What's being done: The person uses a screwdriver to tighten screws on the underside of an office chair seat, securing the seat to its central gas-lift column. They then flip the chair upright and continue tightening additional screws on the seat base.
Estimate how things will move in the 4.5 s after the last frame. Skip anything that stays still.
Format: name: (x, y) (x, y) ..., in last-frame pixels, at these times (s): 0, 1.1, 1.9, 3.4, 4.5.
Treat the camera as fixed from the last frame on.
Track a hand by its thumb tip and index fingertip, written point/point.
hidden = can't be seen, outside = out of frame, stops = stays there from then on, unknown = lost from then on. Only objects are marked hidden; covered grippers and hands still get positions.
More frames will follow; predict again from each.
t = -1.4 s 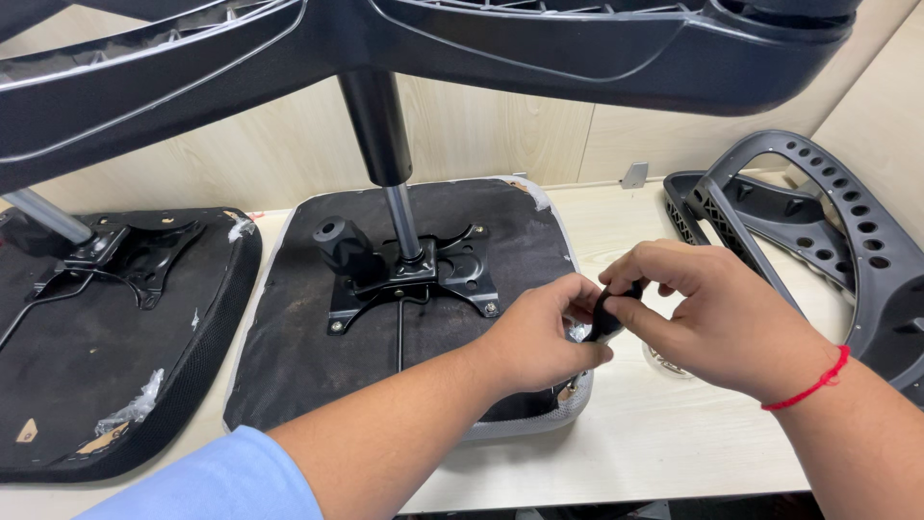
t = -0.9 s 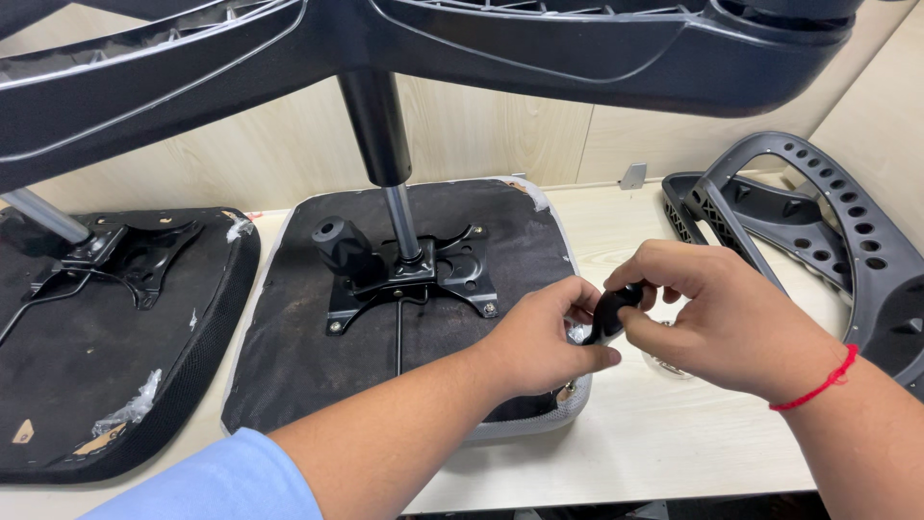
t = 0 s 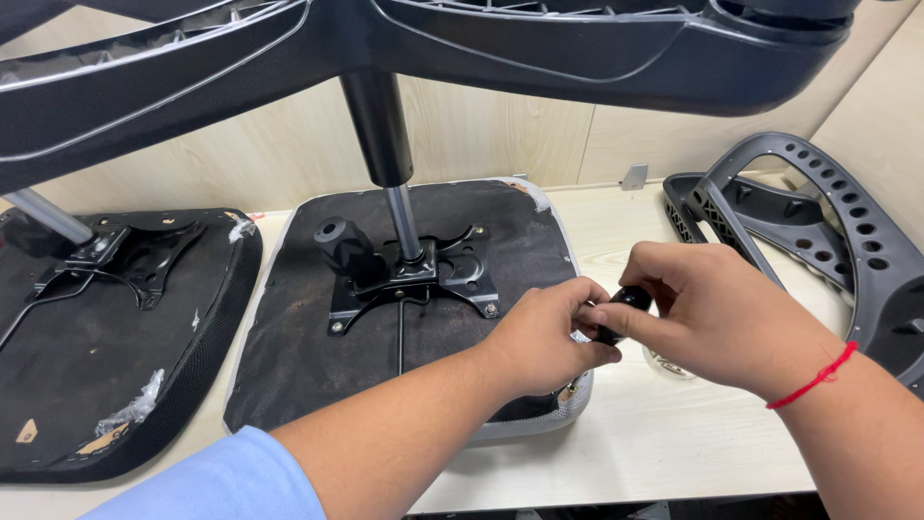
black-handled screwdriver: (615, 319) (602, 318) (603, 324) (584, 326) (600, 335)
left hand: (618, 362)/(606, 317) (610, 367)/(594, 335) (606, 373)/(601, 335) (591, 372)/(586, 348) (497, 288)/(506, 273)
right hand: (606, 317)/(628, 304) (602, 315)/(594, 300) (605, 314)/(616, 308) (600, 329)/(591, 313) (627, 331)/(633, 304)

